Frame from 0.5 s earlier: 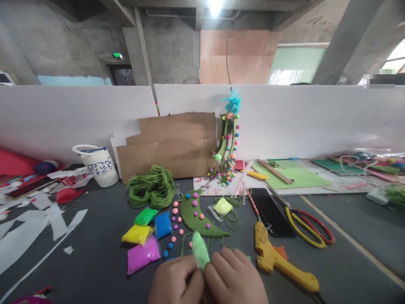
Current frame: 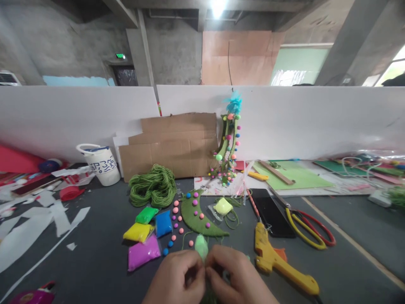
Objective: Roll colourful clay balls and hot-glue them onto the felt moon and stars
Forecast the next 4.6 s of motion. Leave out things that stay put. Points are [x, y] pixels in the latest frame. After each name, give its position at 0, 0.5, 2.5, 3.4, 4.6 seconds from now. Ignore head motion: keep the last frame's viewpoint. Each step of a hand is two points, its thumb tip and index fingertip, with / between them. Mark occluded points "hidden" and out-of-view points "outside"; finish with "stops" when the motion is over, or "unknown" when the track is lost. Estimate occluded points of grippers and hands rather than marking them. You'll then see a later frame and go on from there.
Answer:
bag of light green clay: [201, 247] [205, 243] [213, 270] [192, 249] hidden
light green clay ball: hidden hidden [235, 256] [233, 246] [220, 256]
left hand: [199, 270]/[195, 287] [196, 261]/[194, 276] [211, 270]/[213, 251] [193, 255]/[195, 238] [196, 256]/[198, 249]
right hand: [214, 276]/[216, 281] [222, 254]/[222, 265] [234, 264]/[236, 268] [229, 250]/[229, 247] [224, 261]/[216, 252]

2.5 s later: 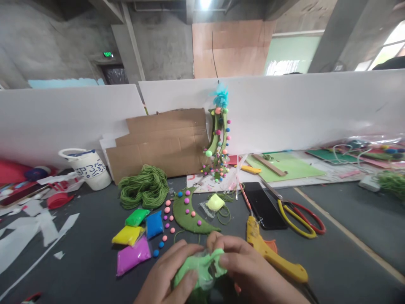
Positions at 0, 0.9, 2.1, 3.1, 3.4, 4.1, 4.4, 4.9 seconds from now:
bag of light green clay: [196, 272] [177, 251] hidden [138, 275] stops
light green clay ball: hidden hidden hidden hidden hidden hidden [220, 240] [204, 252]
light green clay ball: [218, 255] [219, 244] [205, 256] [202, 273] [204, 277] [207, 273] [194, 255] [195, 238]
left hand: [196, 271]/[200, 251] [178, 257]/[182, 238] [181, 258]/[184, 250] [199, 266]/[198, 268] [202, 273]/[196, 271] [203, 266]/[200, 276] [197, 252]/[194, 252] [186, 231]/[199, 224]
right hand: [217, 264]/[220, 268] [214, 249]/[216, 246] [209, 261]/[202, 252] [203, 273]/[199, 276] [202, 280]/[196, 281] [205, 272]/[201, 278] [217, 242]/[214, 242] [182, 294]/[174, 280]

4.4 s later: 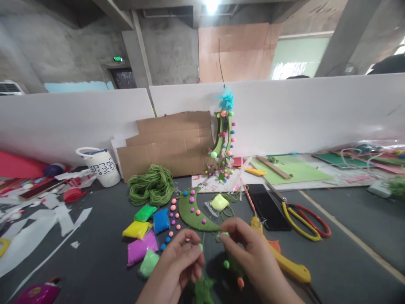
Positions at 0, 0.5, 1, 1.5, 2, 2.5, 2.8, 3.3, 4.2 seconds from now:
light green clay ball: [224, 236] [209, 246] [193, 257] [174, 269] hidden hidden hidden hidden hidden
light green clay ball: [200, 247] [200, 233] [188, 226] [186, 226] [195, 232] [194, 230] [194, 231] [188, 227] [190, 228]
left hand: [203, 245]/[199, 245] [192, 226]/[204, 221] [171, 219]/[192, 218] [166, 219]/[193, 217] [174, 221]/[198, 220] [172, 220]/[197, 218] stops
right hand: [222, 237]/[219, 237] [190, 279]/[182, 268] [181, 295]/[168, 273] [183, 295]/[169, 276] [184, 293]/[170, 271] [183, 296]/[169, 275] [181, 297]/[168, 276] [182, 303]/[167, 284] [181, 297]/[168, 277]

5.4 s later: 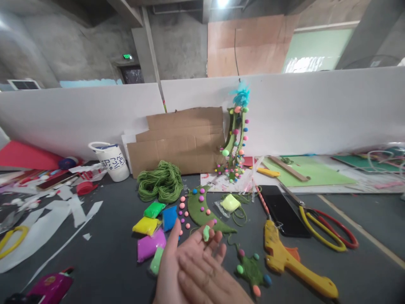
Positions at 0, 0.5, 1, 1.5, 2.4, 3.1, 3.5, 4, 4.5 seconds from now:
light green clay ball: hidden hidden hidden hidden [200, 263] [234, 227] hidden hidden hidden
light green clay ball: [206, 233] [199, 227] [200, 229] [204, 233] [203, 231] [179, 222] [167, 217] [161, 217] [165, 218]
left hand: [184, 220]/[207, 218] [181, 219]/[205, 219] [183, 221]/[206, 217] [184, 221]/[206, 218] [192, 222]/[208, 216] [174, 216]/[178, 208] [165, 212]/[171, 208] [162, 212]/[165, 210] [164, 215]/[164, 213]
right hand: [195, 300]/[181, 276] [199, 302]/[181, 281] [202, 295]/[188, 268] [194, 299]/[182, 274] [207, 287]/[200, 261] [231, 233]/[230, 224] [204, 215]/[198, 211] [198, 221]/[195, 221] [192, 206]/[193, 202]

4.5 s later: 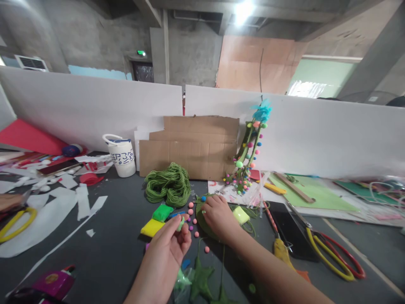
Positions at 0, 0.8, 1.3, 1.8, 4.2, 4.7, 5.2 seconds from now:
light green clay ball: [181, 223] [180, 223] [181, 224] [181, 224] hidden hidden [183, 257]
left hand: [180, 220]/[181, 217] [180, 218]/[181, 217] [182, 221]/[183, 216] [181, 222]/[183, 216] [185, 227]/[211, 224] [177, 222]/[215, 224] [178, 222]/[216, 226]
right hand: [202, 212]/[202, 209] [204, 211]/[205, 210] [213, 211]/[214, 208] [212, 213]/[212, 208] [173, 285]/[166, 270] unknown

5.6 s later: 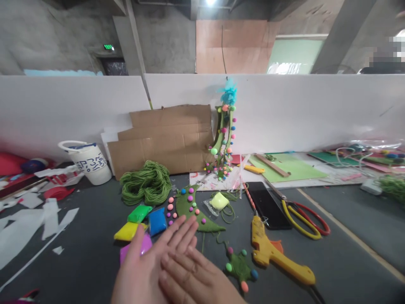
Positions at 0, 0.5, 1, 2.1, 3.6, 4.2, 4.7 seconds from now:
light green clay ball: hidden hidden hidden [165, 278] [172, 275] [175, 276] [178, 277]
left hand: [142, 225]/[184, 216] [144, 226]/[188, 219] [146, 226]/[188, 219] [147, 229]/[188, 218] [166, 229]/[193, 225] [149, 227]/[186, 220] [171, 231]/[195, 229]
right hand: outside/[150, 290] outside/[152, 283] outside/[152, 292] outside/[159, 286] outside/[176, 263] outside/[158, 281] [179, 291]/[177, 268]

